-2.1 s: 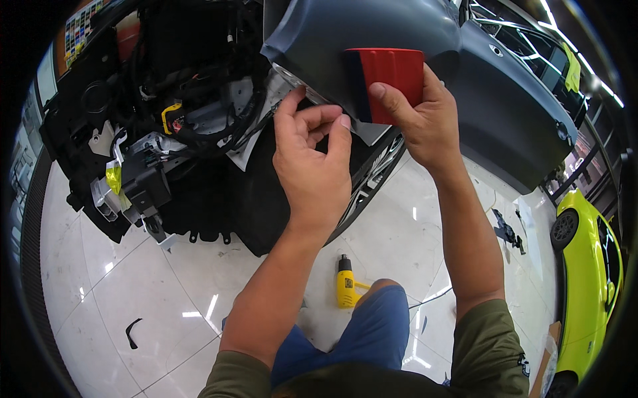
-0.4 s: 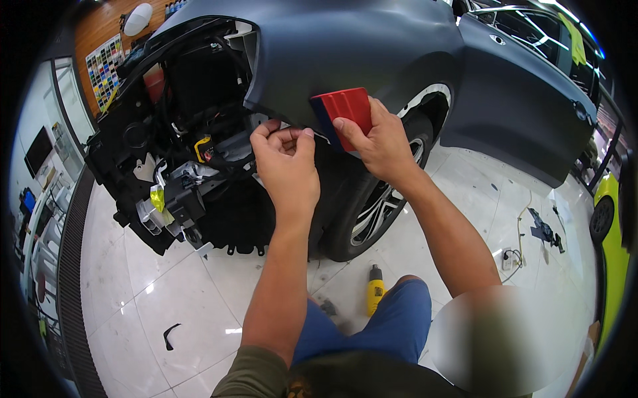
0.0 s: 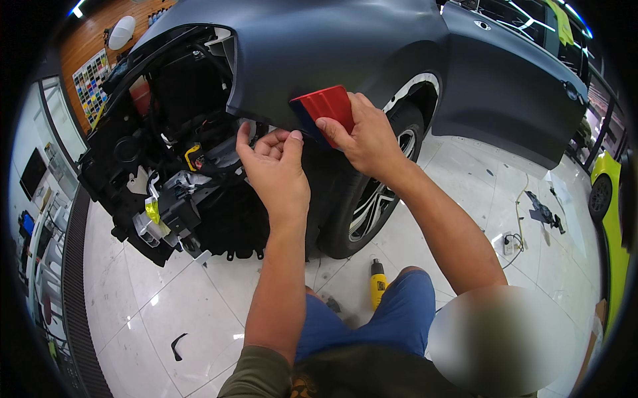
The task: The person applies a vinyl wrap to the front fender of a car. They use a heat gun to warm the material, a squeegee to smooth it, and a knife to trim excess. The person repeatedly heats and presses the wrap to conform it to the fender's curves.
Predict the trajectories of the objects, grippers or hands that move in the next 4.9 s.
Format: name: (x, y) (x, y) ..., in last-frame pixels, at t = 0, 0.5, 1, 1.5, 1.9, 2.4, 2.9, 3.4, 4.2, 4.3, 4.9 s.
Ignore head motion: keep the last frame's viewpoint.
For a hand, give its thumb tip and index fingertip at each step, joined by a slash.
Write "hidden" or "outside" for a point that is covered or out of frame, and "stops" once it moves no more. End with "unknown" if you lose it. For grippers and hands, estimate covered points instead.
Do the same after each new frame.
red squeegee with blue felt edge: (323, 113) (324, 115) (328, 115) (308, 112) (313, 115) (372, 137) (355, 143) (363, 144) (345, 133) (338, 134) (296, 119)
left hand: (296, 133)/(254, 124) (298, 134)/(262, 118) (298, 134)/(268, 113) (292, 132)/(260, 114) (302, 195)/(287, 175) (342, 313)/(340, 305) (338, 312)/(338, 306) (338, 311)/(338, 304) stops
right hand: (320, 121)/(335, 106) (320, 121)/(333, 107) (325, 122)/(334, 105) (310, 123)/(319, 108) (309, 127)/(319, 111) (361, 148)/(363, 135) (348, 148)/(345, 139) (353, 149)/(352, 138) (336, 139)/(336, 129) (331, 139)/(330, 129) (298, 125)/(290, 116)

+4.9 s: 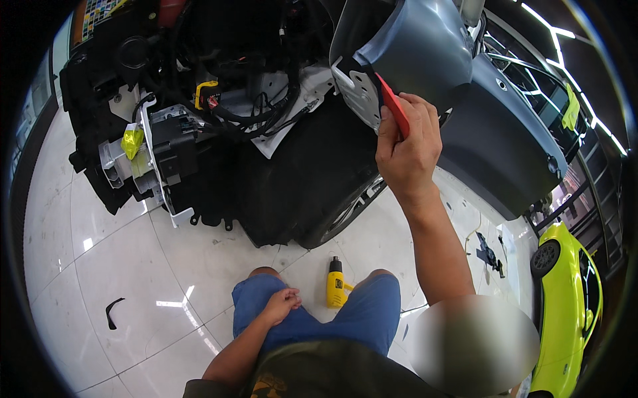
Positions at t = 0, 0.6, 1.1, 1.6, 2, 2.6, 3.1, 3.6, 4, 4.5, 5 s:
red squeegee with blue felt edge: (392, 103) (457, 128) (412, 157) (410, 202) (351, 251) (407, 174) (399, 157) (425, 103) (434, 94) (418, 130) (310, 323)
left hand: (296, 298)/(298, 293) (296, 299)/(298, 293) (293, 299)/(295, 295) (355, 199)/(372, 177) (377, 140)/(414, 116) (382, 143)/(415, 111) (389, 88)/(417, 50) (315, 54)/(313, 40) (358, 69)/(367, 53) (363, 69)/(385, 66) (348, 64)/(376, 56)
right hand: (386, 109)/(392, 99) (445, 125)/(447, 119) (397, 161)/(404, 151) (402, 201)/(400, 198) (351, 250)/(349, 248) (401, 176)/(398, 175) (399, 159)/(403, 153) (422, 98)/(415, 98) (423, 90)/(429, 90) (401, 124)/(413, 122) (304, 330)/(311, 316)

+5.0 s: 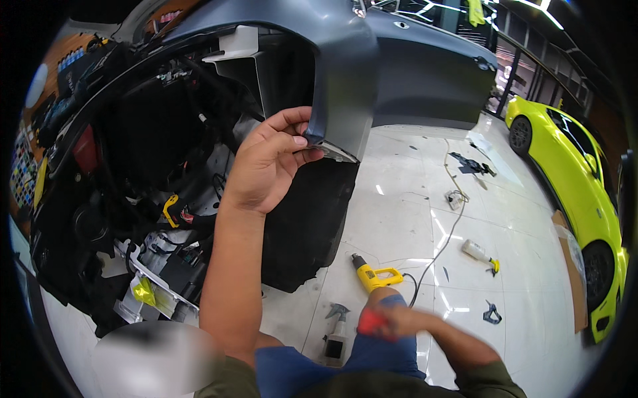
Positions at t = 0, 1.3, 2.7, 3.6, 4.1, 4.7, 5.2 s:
red squeegee with blue felt edge: (377, 322) hidden (392, 360) stops
yellow heat gun: (371, 276) (364, 281) (433, 245) (559, 192) (438, 251) (386, 296) (396, 298)
left hand: (296, 137)/(312, 110) (279, 141)/(269, 111) (289, 142)/(288, 113) (326, 132)/(329, 93) (307, 105)/(311, 92) (296, 114)/(291, 105) (254, 122)/(269, 122)
right hand: (378, 331)/(374, 317) (384, 287)/(382, 276) (436, 279)/(437, 273) (549, 248)/(546, 236) (436, 268)/(441, 262) (381, 307)/(384, 303) (392, 300)/(390, 295)

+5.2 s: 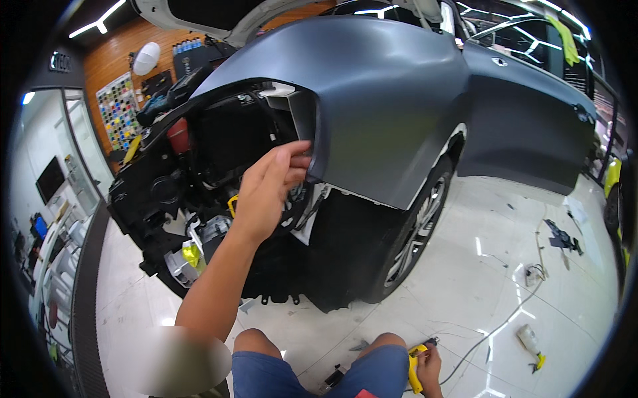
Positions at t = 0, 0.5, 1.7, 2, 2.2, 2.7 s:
red squeegee with blue felt edge: (365, 395) (391, 356) (287, 124) (285, 134) (291, 95) (314, 99)
yellow heat gun: (418, 360) (412, 384) stops
left hand: (288, 153)/(309, 155) (254, 238)/(242, 212) (258, 248)/(249, 221) (258, 247)/(248, 221) (261, 245)/(252, 221) (295, 181)/(314, 159)
right hand: (414, 359)/(417, 354) (393, 362)/(392, 353) (345, 119)/(350, 100) (345, 137)/(355, 127) (351, 110)/(356, 100) (356, 101)/(372, 93)

